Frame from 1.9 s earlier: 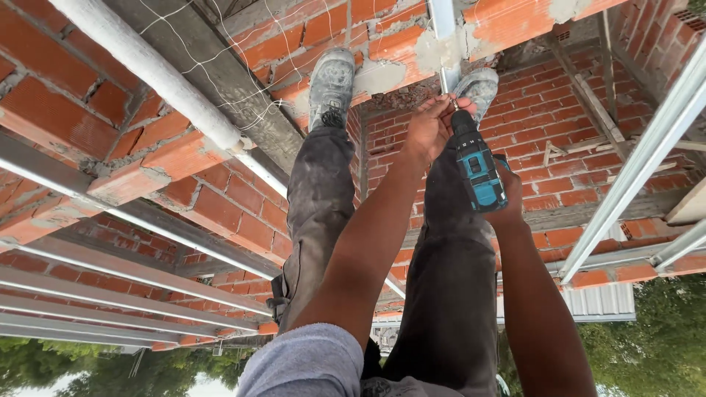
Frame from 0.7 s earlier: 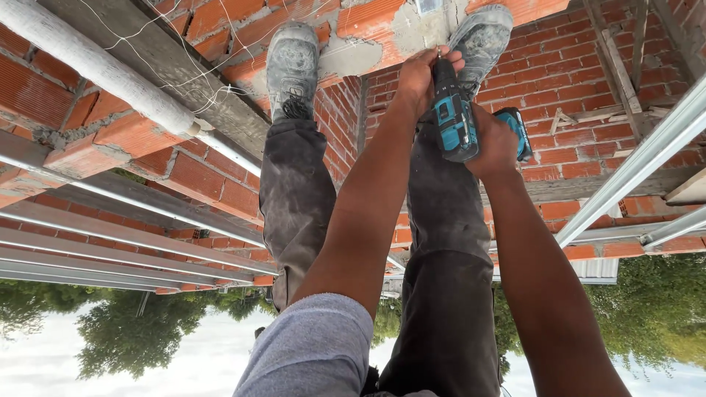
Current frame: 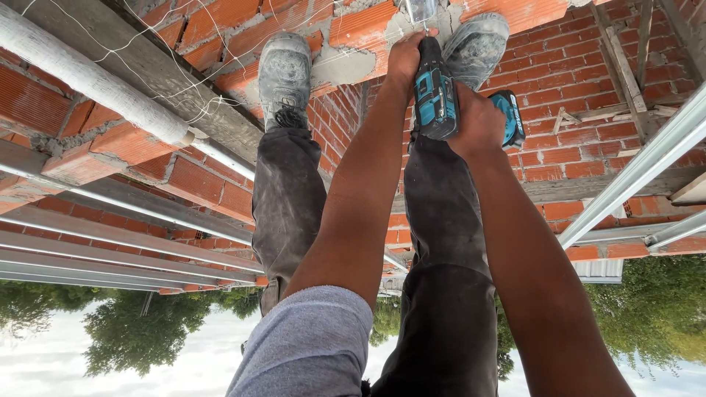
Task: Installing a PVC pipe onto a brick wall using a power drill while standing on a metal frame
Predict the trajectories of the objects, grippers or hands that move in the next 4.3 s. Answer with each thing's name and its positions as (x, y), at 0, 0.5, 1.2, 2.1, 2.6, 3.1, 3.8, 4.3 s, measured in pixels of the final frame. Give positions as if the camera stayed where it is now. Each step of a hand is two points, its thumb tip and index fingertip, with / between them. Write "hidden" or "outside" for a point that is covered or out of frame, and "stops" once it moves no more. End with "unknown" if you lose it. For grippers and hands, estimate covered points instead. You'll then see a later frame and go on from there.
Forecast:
left hand: (424, 33)/(430, 31) (450, 57)/(437, 63) (456, 78)/(442, 72) (458, 74)/(440, 70) (461, 75)/(435, 67) stops

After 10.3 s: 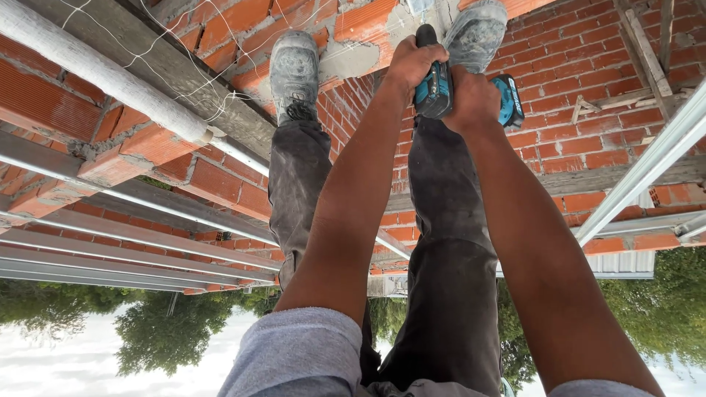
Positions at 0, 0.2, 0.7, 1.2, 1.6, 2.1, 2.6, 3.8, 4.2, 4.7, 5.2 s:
teal and black cordless drill: (435, 84) (433, 91) (436, 98) (437, 95) (429, 89) (429, 94) (434, 95) (434, 81) (436, 69) (438, 69) (444, 72)
left hand: (448, 61)/(438, 55) (448, 61)/(437, 56) (446, 62)/(428, 46) (448, 60)/(411, 35) (446, 62)/(410, 39) (444, 64)/(435, 66) (446, 64)/(436, 56) (452, 86)/(408, 78) (450, 84)/(412, 73) (452, 80)/(416, 73) (451, 80)/(418, 74)
right hand: (434, 108)/(451, 90) (433, 108)/(448, 90) (433, 108)/(449, 89) (432, 107)/(449, 89) (433, 108)/(450, 91) (430, 110)/(448, 91) (431, 108)/(449, 93) (445, 103)/(453, 89) (451, 105)/(457, 86) (455, 104)/(459, 87) (456, 102)/(463, 82)

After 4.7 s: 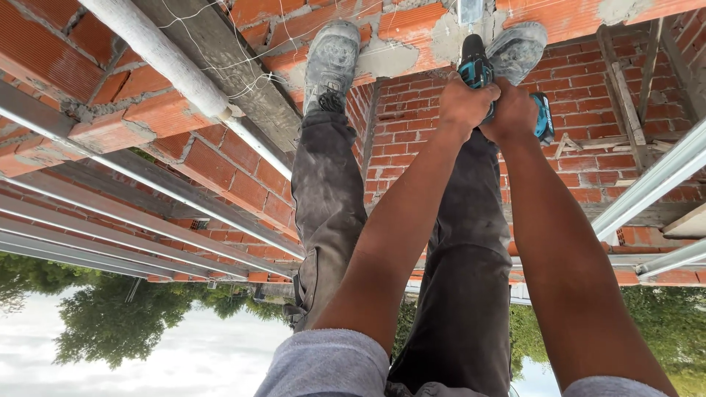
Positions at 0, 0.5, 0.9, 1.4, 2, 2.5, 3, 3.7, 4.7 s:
teal and black cordless drill: (479, 75) (486, 78) (480, 67) (481, 72) (487, 76) (495, 73) (497, 78) (492, 76) (505, 68)
left hand: (496, 87)/(455, 76) (498, 86)/(459, 77) (500, 85)/(479, 84) (500, 84)/(481, 87) (500, 79)/(482, 80) (502, 74)/(493, 74) (507, 76)/(488, 80) (502, 81)/(478, 78) (494, 63)/(501, 75)
right hand: (488, 111)/(495, 95) (489, 109)/(500, 92) (475, 108)/(493, 87) (483, 115)/(497, 87) (500, 112)/(507, 80) (508, 100)/(518, 71) (516, 109)/(519, 77) (509, 102)/(513, 81) (521, 74)/(520, 58)

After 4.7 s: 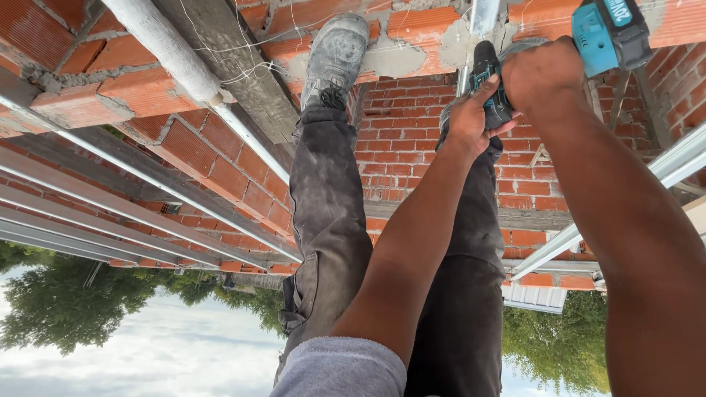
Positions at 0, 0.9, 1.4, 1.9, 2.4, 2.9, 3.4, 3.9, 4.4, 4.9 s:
teal and black cordless drill: (505, 82) (509, 84) (510, 81) (511, 83) (513, 81) (515, 79) (517, 79) (528, 136) (537, 232) (535, 293)
left hand: (497, 77)/(500, 88) (509, 71)/(503, 88) (514, 71)/(507, 87) (517, 74)/(506, 85) (518, 70)/(510, 87) (519, 69)/(511, 82) (512, 65)/(511, 78) (486, 148)/(484, 143) (338, 179)/(333, 169) (299, 197)/(297, 179)
right hand: (519, 88)/(519, 73) (529, 92)/(527, 67) (530, 89)/(531, 65) (532, 90)/(531, 70) (533, 90)/(535, 69) (538, 85)/(540, 63) (537, 69)/(525, 38) (554, 147)/(541, 110) (538, 255)/(549, 225) (521, 314)/(544, 290)

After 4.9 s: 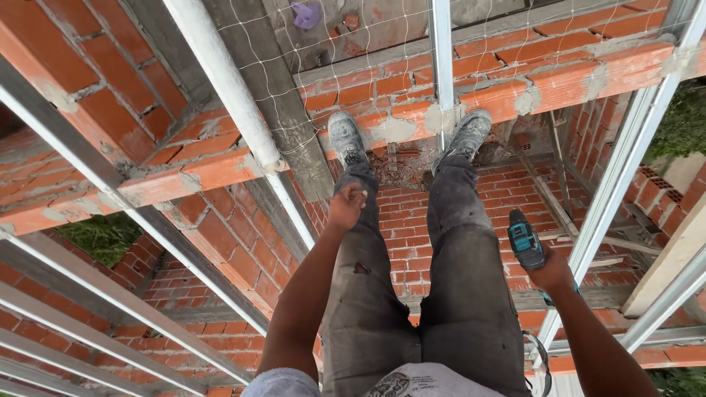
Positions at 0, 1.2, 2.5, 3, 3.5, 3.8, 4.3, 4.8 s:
teal and black cordless drill: (527, 244) (609, 240) (486, 271) (500, 256) (481, 300) (463, 331) (381, 282) (310, 190)
left hand: (362, 192)/(356, 188) (330, 323)/(326, 321) (276, 306)/(279, 306) (278, 311)/(291, 310) (150, 293)/(161, 286) (157, 307)/(165, 304) (128, 346)/(141, 334) (176, 376)/(185, 370)
right hand: (522, 257)/(533, 245) (599, 266)/(616, 254) (483, 289)/(495, 250) (493, 281)/(507, 256) (468, 324)/(486, 298) (452, 367)/(474, 335) (384, 316)/(393, 269) (318, 231)/(327, 206)

